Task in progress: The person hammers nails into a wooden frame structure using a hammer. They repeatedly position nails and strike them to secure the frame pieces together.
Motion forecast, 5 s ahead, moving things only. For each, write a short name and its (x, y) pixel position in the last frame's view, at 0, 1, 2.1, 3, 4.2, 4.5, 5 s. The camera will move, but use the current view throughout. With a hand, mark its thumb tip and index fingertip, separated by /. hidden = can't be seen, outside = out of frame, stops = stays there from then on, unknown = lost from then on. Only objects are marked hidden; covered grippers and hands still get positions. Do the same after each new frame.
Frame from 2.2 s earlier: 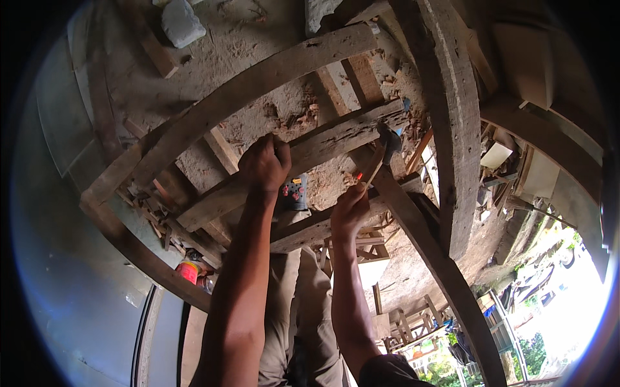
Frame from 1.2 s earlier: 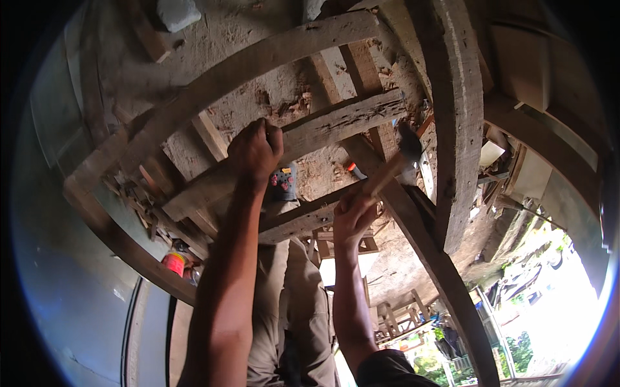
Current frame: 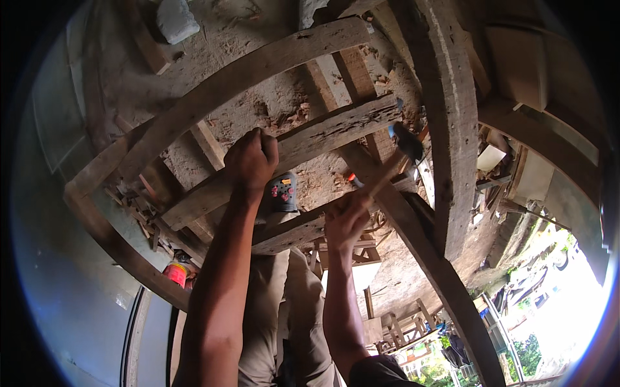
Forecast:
claw hammer with wooden handle: (387, 169) (388, 185) (394, 191) (384, 178) (346, 158) (343, 152) (364, 150)
right hand: (369, 198)/(343, 206) (347, 199)/(343, 202) (370, 209)/(347, 211) (352, 195)/(340, 201) (327, 175)/(321, 187) (327, 174)/(324, 185) (342, 169)/(339, 178)

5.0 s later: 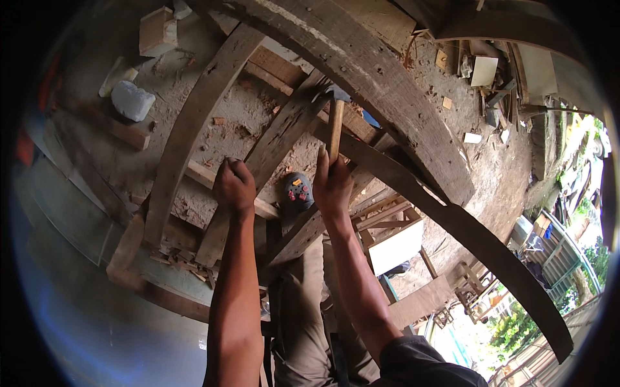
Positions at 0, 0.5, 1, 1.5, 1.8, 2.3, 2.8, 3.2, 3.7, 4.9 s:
claw hammer with wooden handle: (335, 126) (320, 125) (338, 131) (329, 129) (320, 125) (338, 195) (366, 227) (356, 247) (352, 249) (303, 240)
left hand: (234, 159)/(236, 164) (234, 158)/(235, 165) (233, 159)/(234, 164) (232, 158)/(233, 163) (232, 156)/(233, 163) (237, 152)/(236, 163) (257, 145)/(245, 161) (235, 192)/(241, 190) (321, 292)/(319, 284) (278, 237)/(277, 236)
right hand: (322, 154)/(326, 163) (311, 158)/(318, 165) (321, 162)/(326, 171) (315, 159)/(319, 170) (313, 157)/(319, 165) (327, 223)/(330, 232) (359, 263)/(364, 266) (364, 275)/(371, 269) (355, 264)/(362, 268) (318, 245)/(318, 233)

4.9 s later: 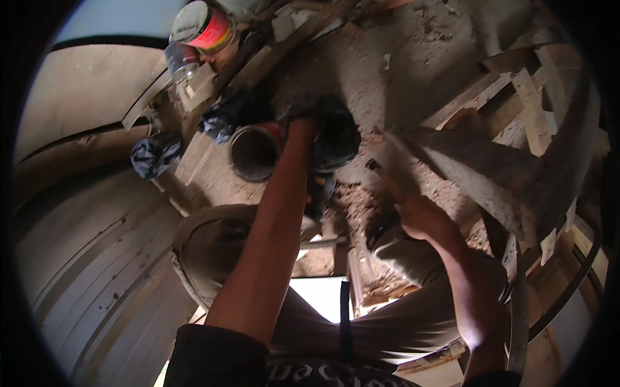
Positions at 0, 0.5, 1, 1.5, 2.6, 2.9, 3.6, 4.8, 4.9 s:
claw hammer with wooden handle: (389, 184) (379, 181) (388, 205) (435, 239) (539, 117) (549, 153) (528, 209) (552, 125) (559, 123)
small metal nail: hidden hidden hidden (407, 319) (484, 195) (503, 225) (531, 144) (509, 75) (512, 80)
left hand: (319, 122)/(315, 120) (288, 118)/(287, 111) (349, 132)/(345, 125) (415, 337)/(444, 297) (505, 192)/(504, 159) (512, 232)/(516, 200) (534, 150)/(533, 144) (508, 76)/(509, 74) (513, 80)/(513, 78)
right hand: (390, 212)/(404, 212) (390, 216)/(395, 212) (401, 230)/(400, 218) (434, 262)/(441, 261) (532, 133)/(508, 146) (543, 172)/(521, 180) (514, 226)/(497, 226) (543, 157)/(523, 153) (544, 155)/(524, 152)

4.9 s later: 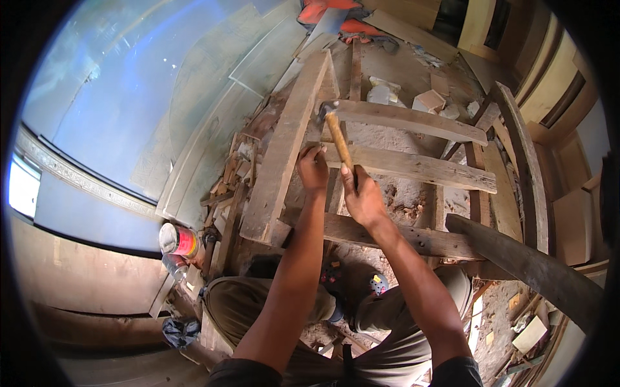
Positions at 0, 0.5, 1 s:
claw hammer with wooden handle: (338, 137) (339, 137) (337, 152)

